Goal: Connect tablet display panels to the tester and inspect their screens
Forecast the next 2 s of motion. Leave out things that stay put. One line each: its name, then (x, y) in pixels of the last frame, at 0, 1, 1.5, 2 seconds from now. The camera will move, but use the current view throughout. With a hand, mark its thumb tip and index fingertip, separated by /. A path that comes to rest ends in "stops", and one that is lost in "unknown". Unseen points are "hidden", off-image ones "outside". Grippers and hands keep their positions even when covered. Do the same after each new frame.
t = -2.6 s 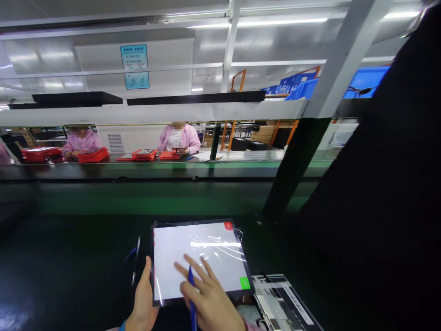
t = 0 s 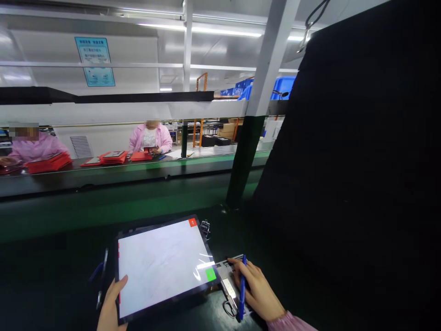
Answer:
tablet display panel with flex cable: (165, 267) (169, 330) outside outside
blue pen: (243, 287) (245, 313) (275, 323) (246, 330)
right hand: (238, 276)/(231, 274) (220, 325)/(218, 319) (244, 302)/(224, 314) (216, 311)/outside

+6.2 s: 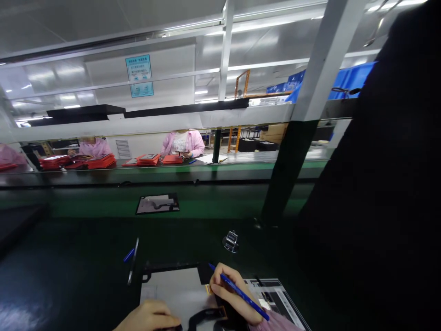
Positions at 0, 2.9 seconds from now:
right hand: (209, 285)/(220, 284) (225, 318)/(230, 314)

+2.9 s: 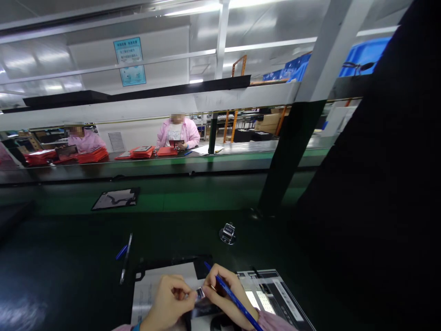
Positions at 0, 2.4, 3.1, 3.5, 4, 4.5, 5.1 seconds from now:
tablet display panel with flex cable: (176, 292) hidden (169, 266) (167, 248) (173, 262) (181, 257) (182, 256)
blue pen: (233, 297) (275, 304) (219, 266) (218, 269) (233, 273) (245, 273) (252, 275)
right hand: (222, 317)/(227, 311) (257, 273)/(260, 282) (204, 244)/(213, 252) (201, 257)/(212, 256) (209, 250)/(224, 254) (217, 246)/(235, 255) (224, 247)/(242, 257)

